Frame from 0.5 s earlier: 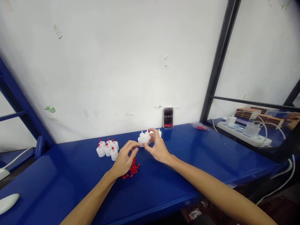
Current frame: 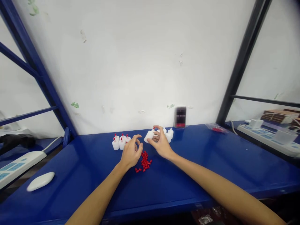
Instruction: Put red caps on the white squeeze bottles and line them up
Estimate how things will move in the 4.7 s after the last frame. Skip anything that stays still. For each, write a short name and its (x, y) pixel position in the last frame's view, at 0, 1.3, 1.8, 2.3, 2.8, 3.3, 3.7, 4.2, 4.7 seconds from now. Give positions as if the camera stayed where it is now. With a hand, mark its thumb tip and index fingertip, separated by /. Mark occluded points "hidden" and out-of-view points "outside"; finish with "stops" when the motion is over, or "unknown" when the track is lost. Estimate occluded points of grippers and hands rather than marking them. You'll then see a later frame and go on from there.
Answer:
white squeeze bottle: (150, 136) (140, 146) (142, 151) (142, 151) (121, 150) (130, 151) (134, 155) stops
small red cap: hidden (148, 144) hidden hidden hidden hidden (134, 143) stops
left hand: (142, 144)/(142, 140) (141, 149)/(144, 147) (149, 153)/(148, 149) (151, 153)/(150, 151) (127, 149)/(127, 149) (136, 151)/(136, 151) (139, 156)/(139, 155) (137, 153)/(138, 152) (136, 153)/(137, 153)
right hand: (147, 139)/(153, 128) (149, 145)/(148, 144) (151, 146)/(152, 152) (149, 147)/(151, 153) (136, 143)/(140, 145) (148, 150)/(144, 148) (148, 152)/(143, 155) (142, 146)/(142, 145) (139, 151)/(137, 152)

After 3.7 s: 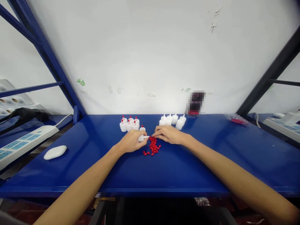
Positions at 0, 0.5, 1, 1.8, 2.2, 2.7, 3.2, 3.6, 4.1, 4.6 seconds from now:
white squeeze bottle: (142, 138) (140, 136) (140, 137) (143, 137) (137, 129) (137, 125) (138, 131) (143, 140) (144, 143) (141, 139)
left hand: (148, 140)/(147, 139) (146, 137)/(146, 136) (145, 137)/(145, 137) (148, 136)/(148, 138) (142, 128)/(141, 130) (140, 125)/(139, 114) (141, 130)/(139, 130) (145, 139)/(142, 140) (152, 144)/(147, 150) (145, 138)/(144, 141)
right hand: (157, 137)/(152, 139) (153, 130)/(152, 129) (149, 135)/(146, 136) (150, 132)/(153, 139) (142, 123)/(146, 130) (140, 118)/(143, 128) (144, 127)/(148, 136) (152, 140)/(157, 141) (152, 142)/(156, 145) (140, 131)/(145, 137)

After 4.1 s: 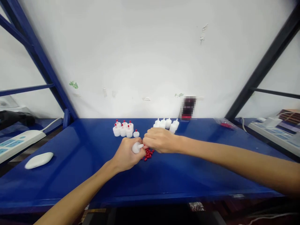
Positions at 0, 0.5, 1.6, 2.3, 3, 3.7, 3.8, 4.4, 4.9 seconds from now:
white squeeze bottle: (136, 148) (133, 144) (139, 152) (125, 136) (120, 135) (126, 142) (126, 142) (130, 145) (130, 144)
white nozzle lid: hidden hidden hidden (127, 135) (135, 132) stops
left hand: (144, 149)/(140, 154) (137, 142)/(136, 145) (143, 153)/(145, 151) (132, 134)/(129, 136) (127, 132)/(126, 135) (131, 141)/(128, 145) (131, 141)/(128, 146) (135, 145)/(132, 148) (134, 145)/(131, 148)
right hand: (144, 146)/(149, 149) (132, 135)/(138, 141) (132, 124)/(123, 142) (129, 134)/(137, 139) (135, 128)/(139, 132) (140, 144)/(138, 144) (139, 143)/(138, 143) (137, 142)/(138, 144) (139, 143)/(140, 144)

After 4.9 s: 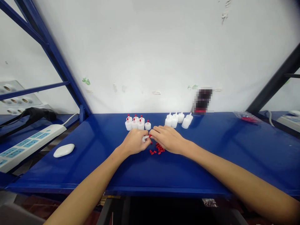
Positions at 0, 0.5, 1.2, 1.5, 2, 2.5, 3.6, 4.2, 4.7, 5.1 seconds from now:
white squeeze bottle: (144, 138) (143, 135) (146, 126) (147, 123) stops
white squeeze bottle: (168, 122) (168, 122) (168, 122) (168, 122) (168, 122) (169, 126) (166, 128) (158, 132) (154, 134) (150, 133)
small red cap: (150, 136) (147, 133) (147, 124) (147, 121) (148, 117) stops
left hand: (148, 138)/(145, 142) (148, 136)/(148, 137) (144, 133)/(143, 137) (146, 134)/(143, 138) (148, 134)/(150, 138) (150, 131)/(150, 135) (151, 136)/(151, 134) (153, 137)/(151, 130) (152, 137)/(151, 127) (150, 135)/(150, 134)

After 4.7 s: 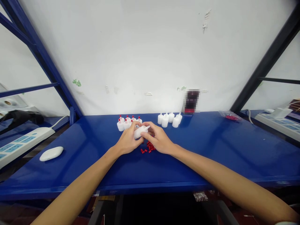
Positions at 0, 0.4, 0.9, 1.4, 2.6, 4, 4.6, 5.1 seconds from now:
white squeeze bottle: (141, 131) (139, 131) (140, 134) (139, 135) (140, 137) (137, 134) (133, 137) (134, 138)
small red cap: hidden hidden hidden hidden (148, 132) (151, 125) (147, 124) (144, 123)
left hand: (143, 137)/(142, 127) (141, 135)/(141, 134) (146, 136)/(147, 130) (144, 138)/(143, 135) (144, 139)/(142, 138) (141, 136)/(141, 134) (136, 139)/(136, 139) (138, 138)/(139, 137)
right hand: (142, 133)/(141, 128) (145, 132)/(141, 128) (146, 133)/(144, 128) (161, 135)/(156, 135) (149, 134)/(148, 134) (151, 125)/(154, 132) (144, 125)/(145, 128) (151, 133)/(145, 134)

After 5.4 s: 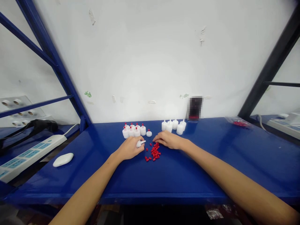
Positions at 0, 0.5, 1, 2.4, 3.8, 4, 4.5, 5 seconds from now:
white nozzle lid: hidden hidden hidden hidden hidden (146, 138) (149, 132) (148, 131)
small red cap: hidden hidden hidden (149, 144) (149, 143) (151, 135) (149, 131) (148, 127)
left hand: (144, 145)/(145, 144) (144, 145)/(145, 144) (144, 145)/(145, 144) (146, 147)/(146, 147) (146, 144)/(146, 146) (148, 141)/(149, 135) (141, 140)/(144, 138) (141, 141)/(143, 141)
right hand: (156, 141)/(151, 143) (163, 143)/(155, 143) (160, 143)/(158, 143) (150, 146)/(148, 145) (150, 143)/(152, 150) (151, 136)/(153, 141) (148, 127)/(151, 130) (156, 137)/(154, 136)

